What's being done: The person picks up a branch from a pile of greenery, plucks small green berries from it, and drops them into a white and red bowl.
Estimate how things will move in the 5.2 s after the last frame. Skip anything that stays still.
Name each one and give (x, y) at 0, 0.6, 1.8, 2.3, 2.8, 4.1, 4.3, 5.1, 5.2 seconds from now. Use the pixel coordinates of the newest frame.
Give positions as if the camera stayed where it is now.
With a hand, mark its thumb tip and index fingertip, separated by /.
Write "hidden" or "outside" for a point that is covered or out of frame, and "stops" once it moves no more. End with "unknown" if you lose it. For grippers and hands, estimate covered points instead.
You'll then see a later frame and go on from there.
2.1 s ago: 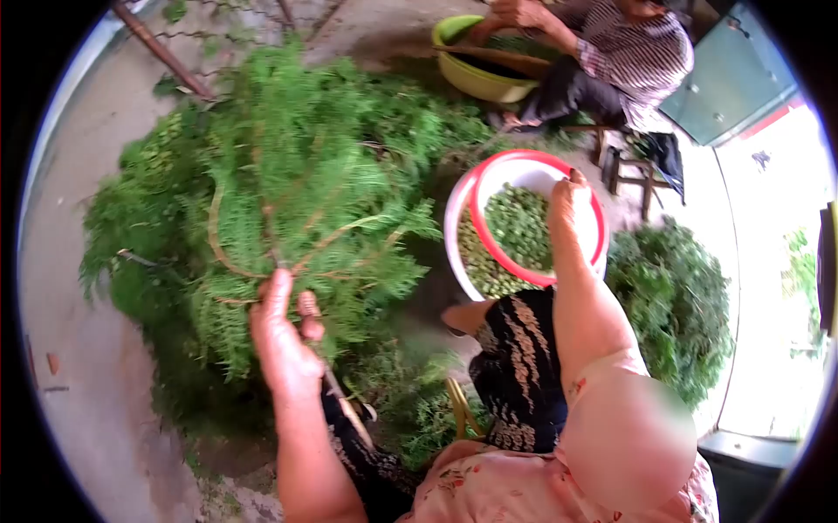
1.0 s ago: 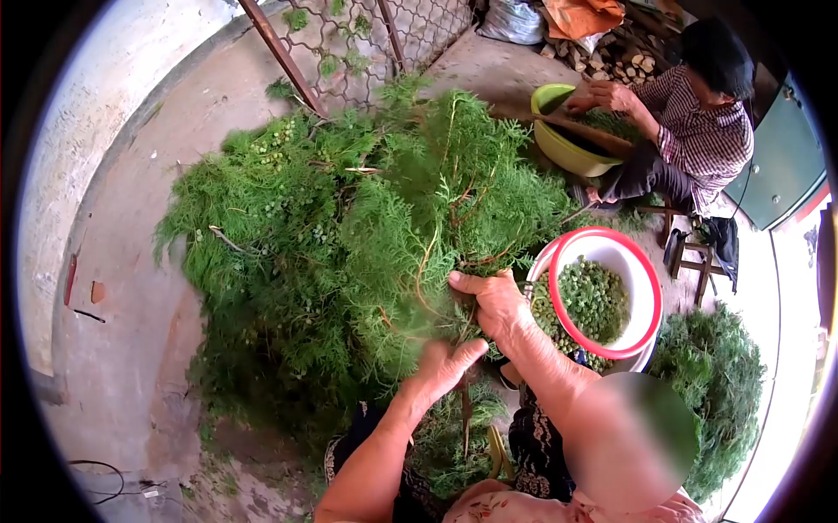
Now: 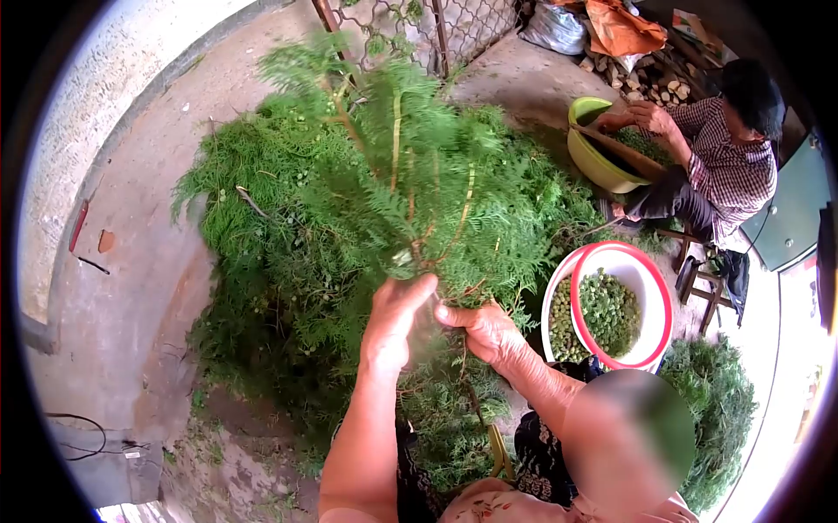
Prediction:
large green cypress branch: (409, 196) (384, 207) (424, 199) (417, 186) (426, 214) (336, 309) (352, 296) (377, 253) (400, 243)
left hand: (433, 277)/(431, 273) (411, 278)/(395, 272) (438, 292)/(425, 272) (437, 285)/(401, 272) (431, 279)/(422, 276) (301, 280)/(314, 266) (294, 289)/(305, 277) (306, 305)/(341, 305) (303, 312)/(327, 310)
right hand: (435, 310)/(434, 285) (433, 299)/(455, 294) (466, 253)/(458, 242) (507, 240)/(503, 233) (631, 243)/(638, 233) (500, 286)/(495, 264) (493, 316)/(490, 274) (547, 301)/(545, 307) (580, 304)/(580, 315)

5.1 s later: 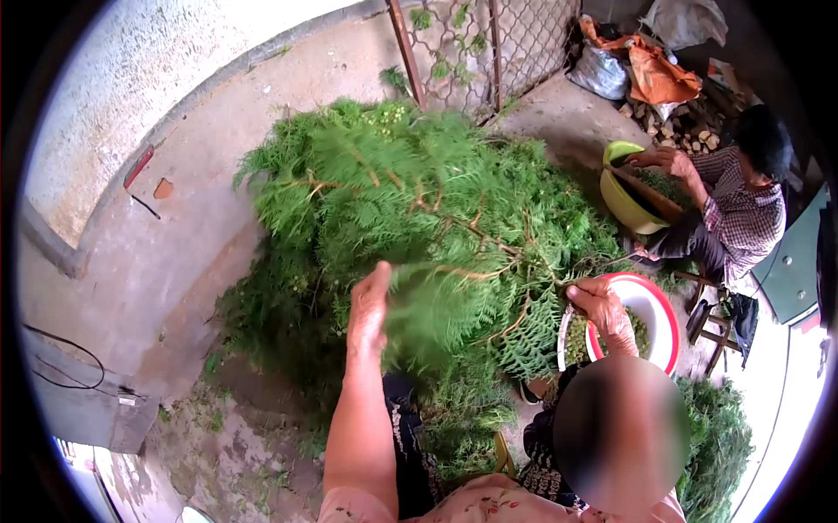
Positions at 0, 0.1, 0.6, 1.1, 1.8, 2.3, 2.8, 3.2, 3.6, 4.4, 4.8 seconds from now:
large green cypress branch: (439, 235) (459, 230) (596, 286) (736, 351) hidden hidden hidden hidden hidden hidden hidden
leafy cypress twig: hidden hidden hidden hidden hidden hidden hidden hidden hidden (412, 295) (389, 271)
left hand: (379, 260)/(402, 271) (372, 269)/(388, 275) (430, 325)/(429, 324) (435, 319)/(430, 318) (456, 334)/(451, 339) (389, 340)/(390, 337) (395, 317)/(398, 315) (432, 292)/(436, 290) (482, 331)/(473, 328) (465, 344)/(463, 335) (444, 330)/(441, 322)
right hand: (569, 290)/(566, 298) (595, 295)/(595, 307) (675, 396)/(671, 396) (696, 472)/(683, 486) (685, 492)/(681, 495) (653, 355)/(644, 351) (517, 352)/(511, 350) (489, 327)/(485, 328) (447, 299)/(446, 301) (422, 278)/(422, 279) (407, 244)/(407, 246)

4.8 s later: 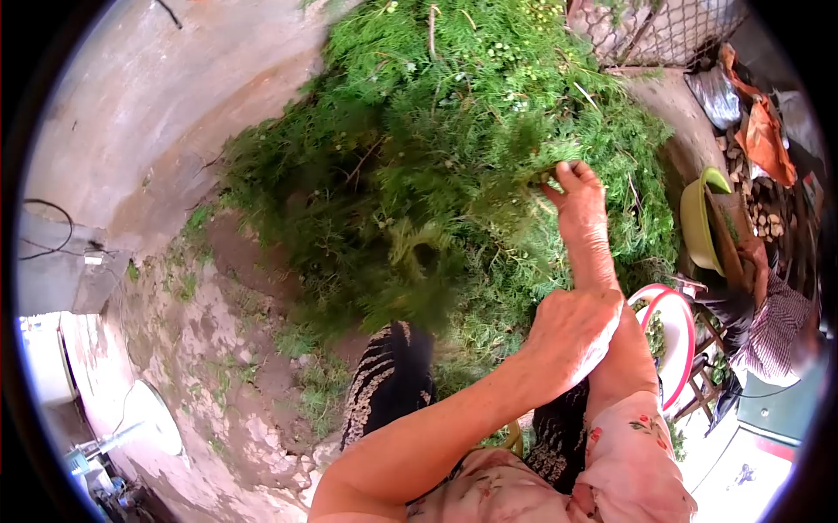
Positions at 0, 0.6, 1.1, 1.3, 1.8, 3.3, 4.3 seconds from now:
small cypress sprig with berries: hidden hidden hidden (391, 218) (531, 128) (623, 193) (571, 174)
leafy cypress twig: (517, 183) (554, 180) hidden hidden hidden hidden hidden
left hand: (603, 317)/(604, 305) (599, 303)/(598, 299) (593, 263)/(584, 259) (589, 257)/(577, 257) (521, 183)/(522, 173) (623, 226)/(623, 224) (552, 136)/(560, 138)
right hand: (562, 162)/(560, 165) (598, 157)/(597, 155) (420, 210)/(428, 191) (391, 231)/(402, 218) (540, 161)/(532, 153) (636, 210)/(639, 196) (691, 213)/(674, 212)

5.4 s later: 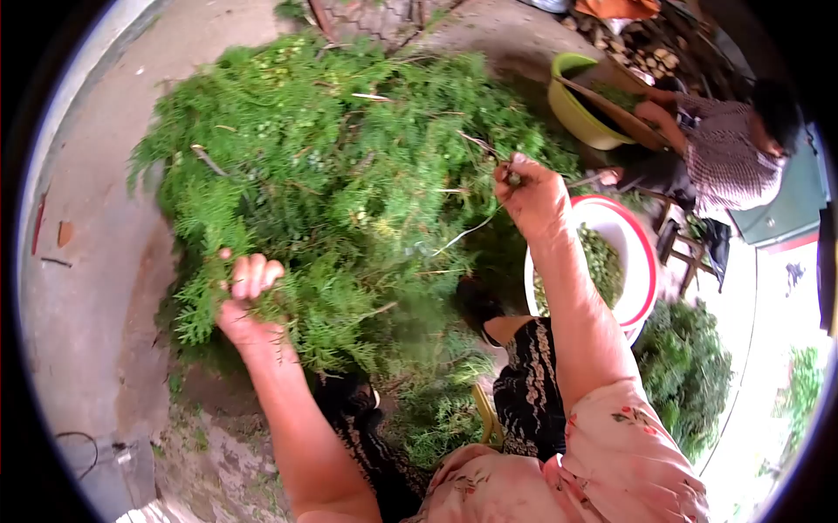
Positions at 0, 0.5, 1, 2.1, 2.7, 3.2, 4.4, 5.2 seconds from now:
small cypress sprig with berries: (275, 294) (290, 304) (302, 288) (301, 249) (317, 259) (378, 240) hidden hidden
left hand: (215, 261)/(223, 256) (234, 266)/(235, 272) (258, 249)/(275, 244) (278, 255)/(290, 252) (288, 268)/(301, 262) (250, 271)/(264, 272) (219, 293)/(230, 289) (251, 302)/(265, 292)
right hand: (518, 163)/(516, 160) (613, 201)/(610, 198) (526, 177)/(506, 180) (349, 321)/(359, 263) (379, 304)/(354, 279) (455, 242)/(430, 235) (434, 301)/(433, 292) (440, 405)/(433, 390)

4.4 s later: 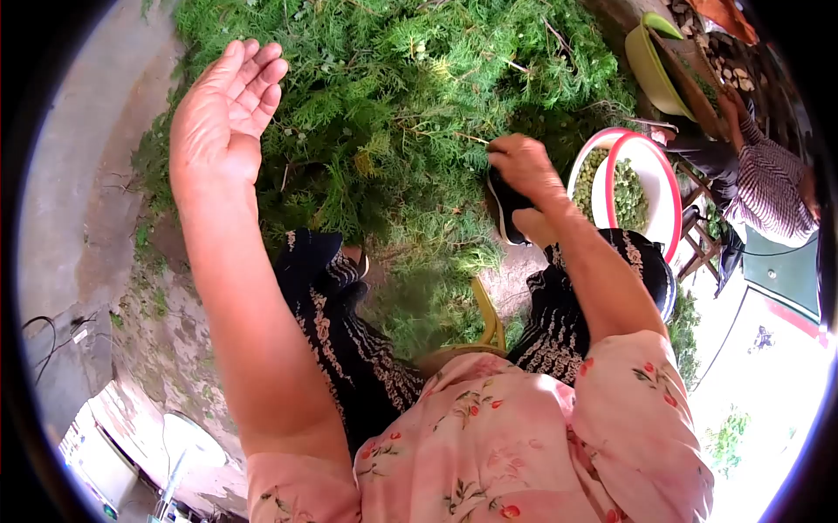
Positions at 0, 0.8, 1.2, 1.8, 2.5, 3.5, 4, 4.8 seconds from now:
small cypress sprig with berries: hidden hidden hidden hidden hidden (286, 143) (292, 54) outside
clump of loose cypress scraps: (432, 268) (419, 285) (413, 295) (422, 331) (426, 310) stops
left hand: (237, 45)/(252, 50) (283, 58)/(305, 59) (288, 61)/(308, 62) (304, 54)/(327, 59) (176, 81)/(192, 77) (110, 137)/(118, 130) (168, 79)/(176, 76) outside
right hand: (489, 157)/(489, 148) (436, 291)/(431, 272) (430, 286)/(428, 283) (439, 347)/(441, 343) (399, 116)/(401, 97) (302, 142)/(306, 131) (360, 55)/(363, 45) outside

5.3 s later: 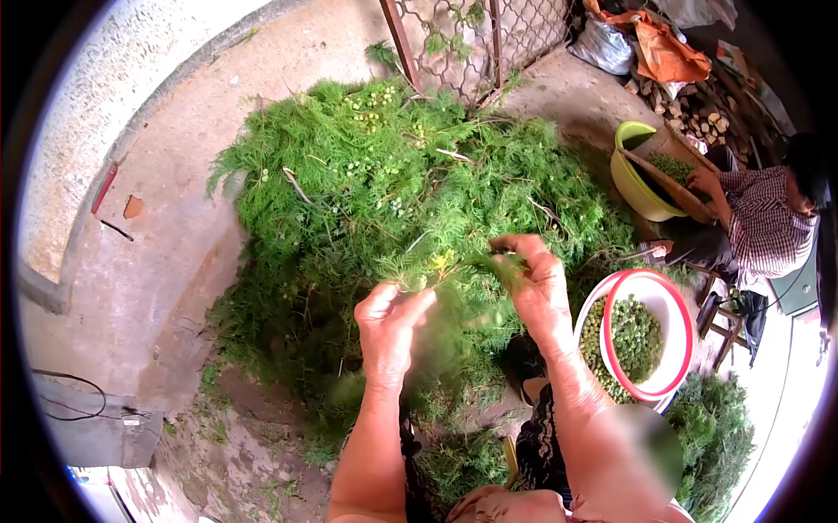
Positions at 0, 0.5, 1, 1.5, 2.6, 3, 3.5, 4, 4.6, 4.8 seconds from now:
small cypress sprig with berries: (439, 275) (444, 284) (444, 281) (434, 279) (429, 267) (445, 272) (444, 277) (433, 277) (392, 270) (372, 257)
left hand: (427, 295)/(422, 283) (441, 308)/(440, 309) (436, 305)/(436, 310) (428, 308)/(428, 310) (401, 292)/(398, 301) (422, 299)/(423, 308) (422, 302)/(424, 309) (411, 304)/(416, 312) (360, 289)/(372, 298) (346, 285)/(356, 298)
right hand: (496, 259)/(495, 246) (458, 288)/(455, 255) (496, 240)/(485, 242) (429, 302)/(425, 279) (446, 295)/(446, 286) (443, 290)/(440, 282) (448, 304)/(446, 288) (472, 259)/(459, 261) (490, 261)/(486, 276) (455, 305)/(451, 314)

